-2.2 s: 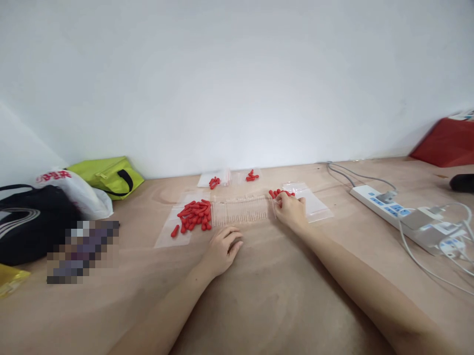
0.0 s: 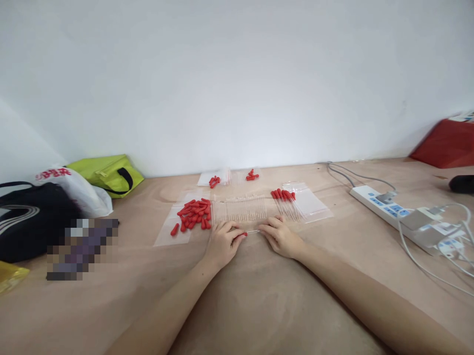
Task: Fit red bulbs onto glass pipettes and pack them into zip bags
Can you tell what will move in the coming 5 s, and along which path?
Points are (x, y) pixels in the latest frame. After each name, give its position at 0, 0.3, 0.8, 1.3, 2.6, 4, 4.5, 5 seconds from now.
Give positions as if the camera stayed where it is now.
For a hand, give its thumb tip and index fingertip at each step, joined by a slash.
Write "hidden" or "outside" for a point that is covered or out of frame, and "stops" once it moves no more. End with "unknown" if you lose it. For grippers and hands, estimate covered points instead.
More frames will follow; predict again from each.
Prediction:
red rubber bulb: (244, 235) (242, 233) (243, 238) (243, 239) (263, 198) (270, 195) stops
clear glass pipette: (257, 232) (256, 231) (256, 234) (254, 236) (271, 207) hidden (277, 207) (277, 207)
red rubber bulb: hidden hidden hidden hidden hidden (215, 220) (242, 234) (241, 232)
left hand: (244, 235)/(245, 234) (241, 233)/(242, 234) (245, 236)/(246, 239) (245, 238)/(245, 241) (236, 237)/(241, 222) (212, 219)/(206, 223) (241, 236)/(242, 234) (241, 234)/(245, 232)
right hand: (263, 233)/(257, 233) (263, 233)/(256, 232) (263, 234)/(252, 234) (261, 235)/(255, 238) (271, 206)/(270, 202) (271, 203)/(271, 205) (264, 233)/(257, 231) (261, 235)/(256, 234)

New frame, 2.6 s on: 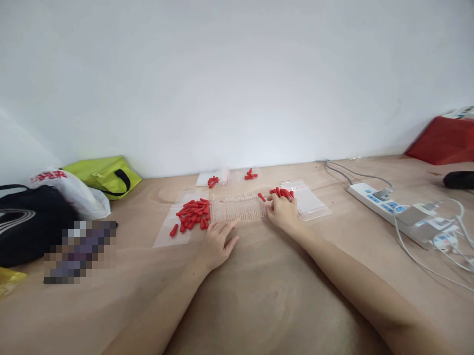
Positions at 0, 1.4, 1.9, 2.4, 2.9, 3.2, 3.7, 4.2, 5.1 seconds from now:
red rubber bulb: hidden (214, 220) (241, 234) (241, 232) (244, 242) (243, 240) (240, 247) (241, 242) (265, 194)
clear glass pipette: hidden hidden (257, 229) (255, 232) (255, 238) (254, 237) (253, 244) (252, 242) (271, 204)
left hand: (236, 237)/(240, 222) (211, 219)/(205, 223) (240, 236)/(241, 234) (241, 234)/(244, 232) (245, 240)/(248, 245) (244, 239)/(246, 243) (247, 246)/(248, 248) (245, 243)/(246, 244) (225, 228)/(221, 227)
right hand: (270, 205)/(269, 201) (270, 203)/(270, 204) (264, 232)/(257, 230) (261, 234)/(255, 234) (261, 235)/(251, 236) (262, 236)/(253, 238) (257, 243)/(255, 248) (253, 244)/(251, 244) (269, 201)/(269, 203)

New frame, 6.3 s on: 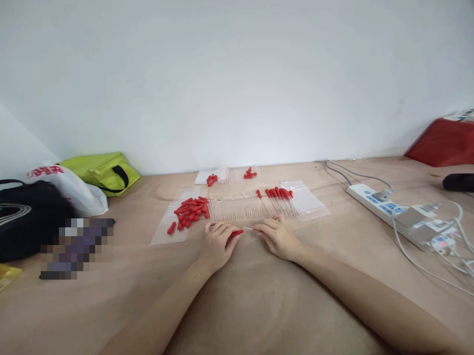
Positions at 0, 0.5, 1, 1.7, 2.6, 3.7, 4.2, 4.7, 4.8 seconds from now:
red rubber bulb: (237, 233) (237, 233) (240, 241) (236, 246) (266, 190) stops
clear glass pipette: (253, 230) (251, 233) (250, 236) (250, 242) (272, 200) hidden hidden hidden (272, 205)
red rubber bulb: (171, 228) (171, 228) (171, 228) (171, 228) (171, 228) hidden hidden (233, 233) (236, 236)
clear glass pipette: hidden hidden hidden hidden hidden hidden hidden (266, 211) (260, 226)
left hand: (238, 235)/(240, 234) (238, 234)/(241, 233) (242, 239)/(243, 244) (243, 244)/(243, 246) (237, 238)/(237, 241) (193, 217)/(192, 214) (171, 221)/(170, 214) (235, 234)/(238, 233) (239, 236)/(240, 237)
right hand: (260, 234)/(254, 231) (258, 235)/(252, 235) (263, 234)/(249, 235) (256, 242)/(250, 245) (268, 195)/(271, 197) (262, 204)/(260, 207) (261, 205)/(260, 207) (265, 213)/(263, 214) (267, 224)/(263, 226)

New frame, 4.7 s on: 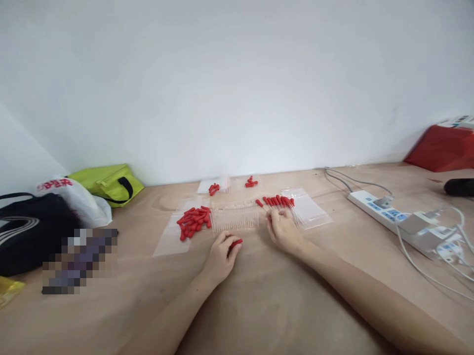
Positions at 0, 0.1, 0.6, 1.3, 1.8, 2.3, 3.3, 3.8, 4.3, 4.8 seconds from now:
red rubber bulb: (236, 243) (239, 245) (239, 245) (242, 252) (241, 256) (255, 212) (264, 202) stops
clear glass pipette: (269, 219) (263, 234) (253, 242) (253, 249) (253, 254) (265, 220) hidden hidden hidden hidden
clear glass pipette: hidden hidden hidden hidden hidden hidden hidden hidden (263, 229) (253, 240)
left hand: (238, 243)/(241, 242) (242, 246)/(243, 246) (242, 247)/(242, 247) (246, 253)/(245, 256) (248, 257)/(247, 258) (238, 248)/(239, 231) (213, 227)/(209, 226) (209, 225)/(205, 229) (231, 246)/(230, 244) (238, 242)/(240, 243)
right hand: (268, 221)/(266, 222) (270, 233)/(267, 235) (260, 244)/(256, 245) (259, 247)/(255, 249) (255, 252)/(254, 257) (267, 224)/(267, 226) (256, 213)/(264, 217) (258, 212)/(260, 215) (266, 231)/(266, 233) (261, 243)/(255, 242)

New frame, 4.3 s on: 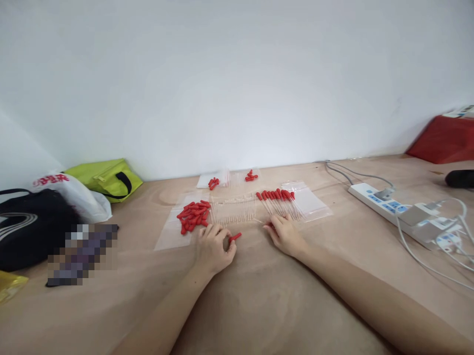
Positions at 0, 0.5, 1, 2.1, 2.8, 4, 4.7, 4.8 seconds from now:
red rubber bulb: (236, 238) (239, 235) (241, 241) (240, 248) (242, 227) hidden hidden hidden
clear glass pipette: (263, 223) (253, 234) (253, 239) (252, 245) (254, 231) hidden hidden hidden
red rubber bulb: hidden hidden hidden hidden hidden hidden (207, 221) (218, 223)
clear glass pipette: hidden hidden hidden hidden hidden hidden (266, 213) (261, 221)
left hand: (231, 240)/(231, 238) (238, 236)/(241, 237) (241, 240)/(245, 244) (246, 247)/(245, 250) (234, 235)/(235, 229) (211, 222)/(206, 221) (208, 223)/(208, 221) (218, 227)/(218, 224)
right hand: (266, 225)/(266, 227) (262, 236)/(255, 236) (263, 237)/(251, 237) (255, 244)/(253, 249) (260, 233)/(255, 233) (259, 204)/(263, 208) (265, 213)/(265, 215) (267, 223)/(265, 224)

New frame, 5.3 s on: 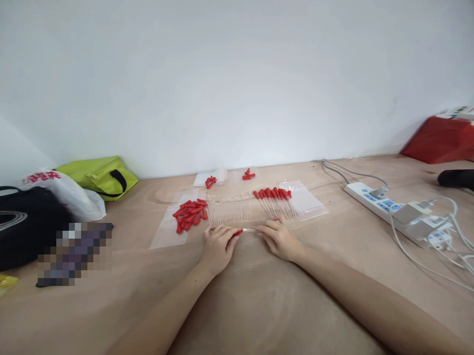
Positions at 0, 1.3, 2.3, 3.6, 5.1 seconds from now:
red rubber bulb: (238, 233) (238, 246) (264, 190) stops
clear glass pipette: (253, 231) (250, 243) (269, 200) hidden hidden
left hand: (237, 236)/(241, 233) (243, 246)/(243, 248) (238, 239)/(240, 239) (204, 217)/(199, 219) (238, 237)/(240, 240)
right hand: (261, 234)/(252, 231) (256, 243)/(252, 246) (268, 198)/(269, 201) (250, 202)/(253, 205) (259, 234)/(257, 237)

